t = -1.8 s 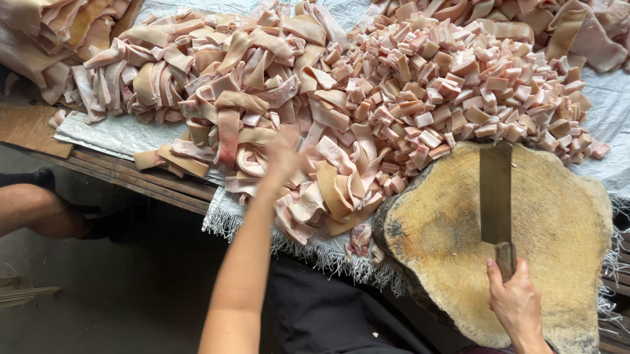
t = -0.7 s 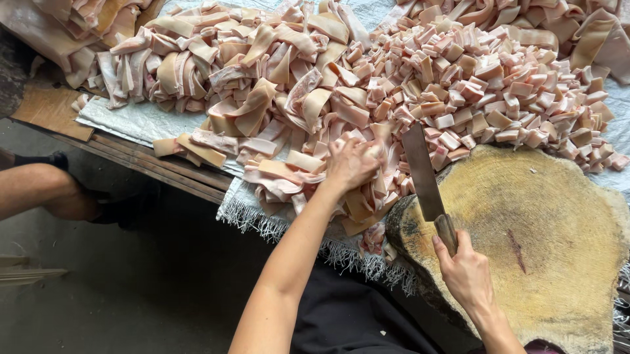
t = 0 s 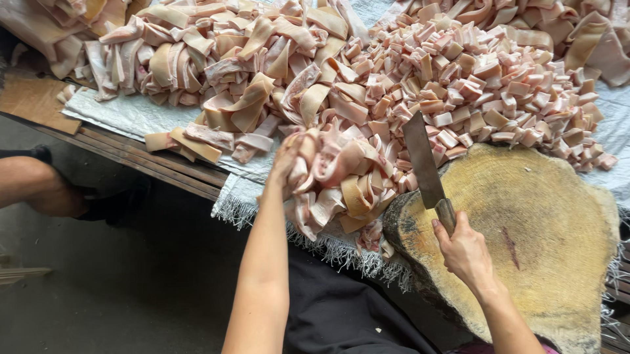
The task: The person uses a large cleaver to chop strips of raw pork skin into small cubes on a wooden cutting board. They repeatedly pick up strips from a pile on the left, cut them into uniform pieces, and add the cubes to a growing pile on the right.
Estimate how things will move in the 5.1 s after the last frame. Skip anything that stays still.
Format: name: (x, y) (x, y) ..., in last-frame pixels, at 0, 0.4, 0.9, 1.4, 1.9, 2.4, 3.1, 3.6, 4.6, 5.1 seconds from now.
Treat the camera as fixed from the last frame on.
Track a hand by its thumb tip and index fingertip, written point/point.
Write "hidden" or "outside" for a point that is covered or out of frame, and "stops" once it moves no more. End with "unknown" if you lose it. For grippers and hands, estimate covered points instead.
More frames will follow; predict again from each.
large cleaver with wooden handle: (426, 172) (431, 169) (488, 220) (493, 226) (483, 220) (484, 219) (569, 254) (449, 237) (567, 259) (571, 257)
bunch of pale pork skin strips: (315, 162) (337, 162) (317, 173) (327, 185) (331, 161) (347, 179) (344, 164) stops
long pork skin strip: hidden hidden hidden hidden hidden (359, 152) (458, 232) (453, 234) (451, 234) (537, 234)
left hand: (301, 139)/(297, 136) (377, 174)/(375, 149) (315, 209)/(293, 196) (329, 189)/(331, 169) (348, 159)/(344, 151) (366, 139)/(364, 142) (426, 229)/(419, 229) (422, 244)/(410, 240) (450, 232)/(431, 212) (555, 241)/(546, 229)
right hand: (434, 222)/(448, 227) (439, 220)/(455, 221) (485, 275)/(500, 279) (491, 280)/(504, 284) (484, 277)/(502, 276) (486, 276)/(501, 276) (563, 325)/(552, 324) (461, 299)/(477, 293) (553, 314)/(560, 318) (553, 310)/(563, 319)

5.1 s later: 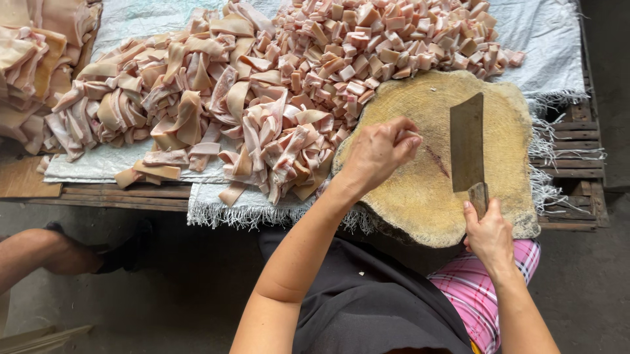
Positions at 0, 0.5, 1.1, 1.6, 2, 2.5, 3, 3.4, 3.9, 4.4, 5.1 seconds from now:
large cleaver with wooden handle: (469, 155) (421, 161) (391, 149) (382, 152) (392, 118) (415, 94) (400, 118) (374, 154) (361, 163) (433, 156) (425, 156)
long pork skin strip: (406, 140) (360, 170) (356, 174) (358, 172) (362, 171) (364, 169) (369, 169) (364, 172) hidden hidden hidden
pink pork skin strip: hidden hidden hidden hidden hidden hidden hidden hidden (294, 151) (291, 145) (371, 171)
left hand: (417, 140)/(414, 134) (336, 175)/(332, 171) (339, 177)/(337, 175) (341, 178)/(340, 176) (351, 174)/(348, 170) (356, 171)/(354, 166) (360, 169)/(359, 166) (361, 169)/(358, 166) (289, 166)/(271, 154) (289, 146)/(290, 148) (354, 176)/(349, 172)
right hand: (466, 204)/(481, 210) (435, 211)/(443, 213) (410, 195)/(421, 194) (400, 196)/(414, 192) (403, 188)/(414, 187) (419, 184)/(429, 181) (418, 189)/(428, 184) (395, 200)/(408, 199) (387, 215)/(396, 209) (441, 204)/(455, 204) (434, 203)/(447, 205)

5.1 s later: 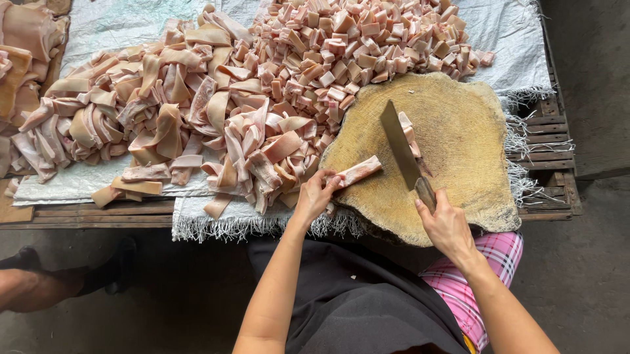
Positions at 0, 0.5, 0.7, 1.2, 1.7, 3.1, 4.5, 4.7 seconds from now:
large cleaver with wooden handle: (405, 154) (366, 156) (379, 138) (375, 149) (368, 163) (390, 159) (404, 156) (386, 157)
wide pork skin piece: hidden hidden hidden hidden hidden (259, 166) (357, 176) (354, 175)
left hand: (337, 179)/(332, 175) (333, 180)/(330, 179) (334, 179)/(330, 176) (341, 176)/(338, 174) (346, 173)/(344, 172) (273, 172)/(254, 172) (350, 161)/(335, 153) (336, 163)/(328, 161)
right hand: (417, 200)/(430, 201) (389, 199)/(401, 199) (402, 191)/(413, 187) (397, 198)/(408, 196) (391, 209)/(401, 202) (411, 205)/(423, 202) (418, 204)/(431, 204) (410, 208)/(420, 201)

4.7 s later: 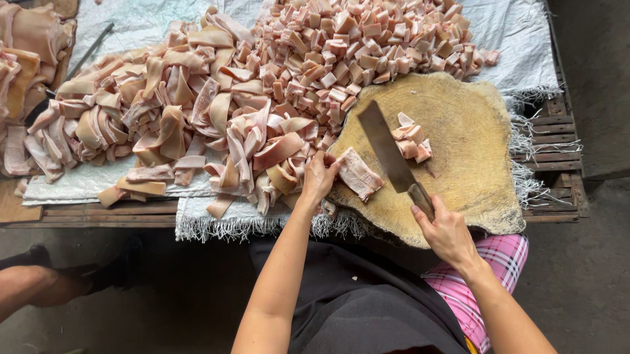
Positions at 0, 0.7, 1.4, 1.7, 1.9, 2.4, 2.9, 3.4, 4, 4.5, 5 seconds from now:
large cleaver with wooden handle: (390, 156) (349, 163) (409, 154) (406, 154) (395, 134) (381, 142) (368, 152) (373, 119) (413, 129) (374, 161) (397, 110)
wide pork skin piece: (357, 174) (358, 169) (368, 174) (368, 160) (359, 164) (356, 167) (357, 166) (362, 165) (362, 165) hidden hidden
narrow pork skin strip: hidden hidden (359, 197) (359, 197) (359, 197) (359, 197) (359, 197) (359, 197) (360, 198) (325, 190) (355, 165)
left hand: (340, 162)/(331, 160) (339, 170)/(336, 158) (367, 155)/(363, 146) (351, 156)/(349, 148) (342, 167)/(337, 167) (340, 167)/(336, 165) (348, 163)/(344, 162) (347, 162)/(344, 154) (350, 183)/(344, 168) (330, 185)/(326, 181) (340, 171)/(334, 169)
right hand: (413, 208)/(424, 201) (376, 196)/(390, 192) (423, 200)/(438, 197) (420, 201)/(433, 202) (415, 193)/(425, 188) (406, 188)/(415, 188) (392, 198)/(404, 195) (394, 190)/(406, 186) (425, 193)/(435, 192) (401, 204)/(412, 199) (414, 189)/(424, 186)

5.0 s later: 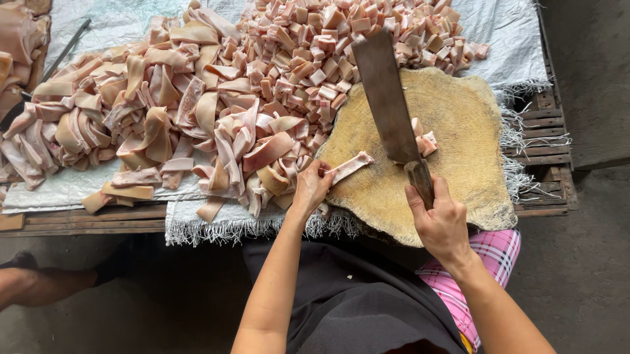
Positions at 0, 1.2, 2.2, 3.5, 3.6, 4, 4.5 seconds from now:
large cleaver with wooden handle: (390, 111) (376, 110) (379, 163) (406, 157) stops
broad long pork skin strip: (268, 150) (268, 150) (267, 149) (364, 177) (365, 177) (365, 177) (368, 170)
left hand: (333, 173)/(326, 171) (336, 167)/(333, 162) (268, 165)/(255, 147) (345, 183)/(336, 170) (342, 179)/(338, 173) (342, 195)/(336, 179) (340, 175)/(335, 171)
right hand: (409, 191)/(419, 188) (395, 199)/(403, 193) (406, 213)/(416, 213) (421, 206)/(437, 205) (420, 205)/(436, 204) (422, 204)/(439, 204) (420, 210)/(424, 203)

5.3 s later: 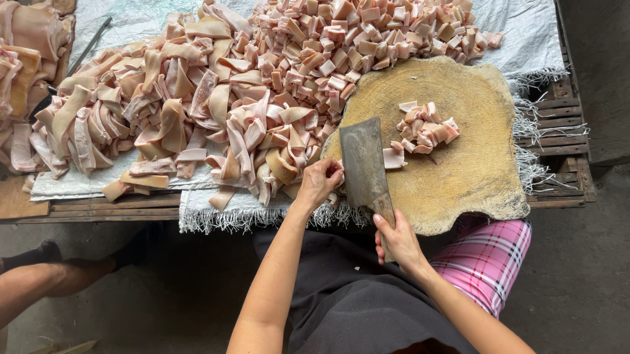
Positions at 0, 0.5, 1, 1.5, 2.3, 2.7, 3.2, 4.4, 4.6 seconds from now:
large cleaver with wooden handle: (366, 177) (358, 176) (353, 178) (363, 183) (376, 178) (369, 161) (375, 184) (386, 150) (400, 154)
broad long pork skin strip: (372, 161) (368, 159) (367, 159) (359, 164) (389, 154) (386, 152) (383, 153) (364, 162) (364, 162)
small reddish pork trimming: hidden hidden hidden hidden hidden hidden (346, 177) (310, 195) (312, 194)
left hand: (340, 172)/(338, 169) (337, 168)/(336, 168) (338, 168)/(336, 166) (322, 165)/(323, 163) (343, 169)/(345, 165) (344, 173)/(346, 170) (337, 179)/(336, 169) (304, 194)/(302, 192) (306, 194)/(308, 188)
right hand: (375, 215)/(377, 216) (367, 219)/(370, 218) (360, 221)/(364, 223) (377, 226)/(377, 225) (388, 229)/(396, 223) (377, 210)/(388, 207) (399, 234)/(410, 229) (401, 205)/(415, 195) (414, 207)/(429, 196)

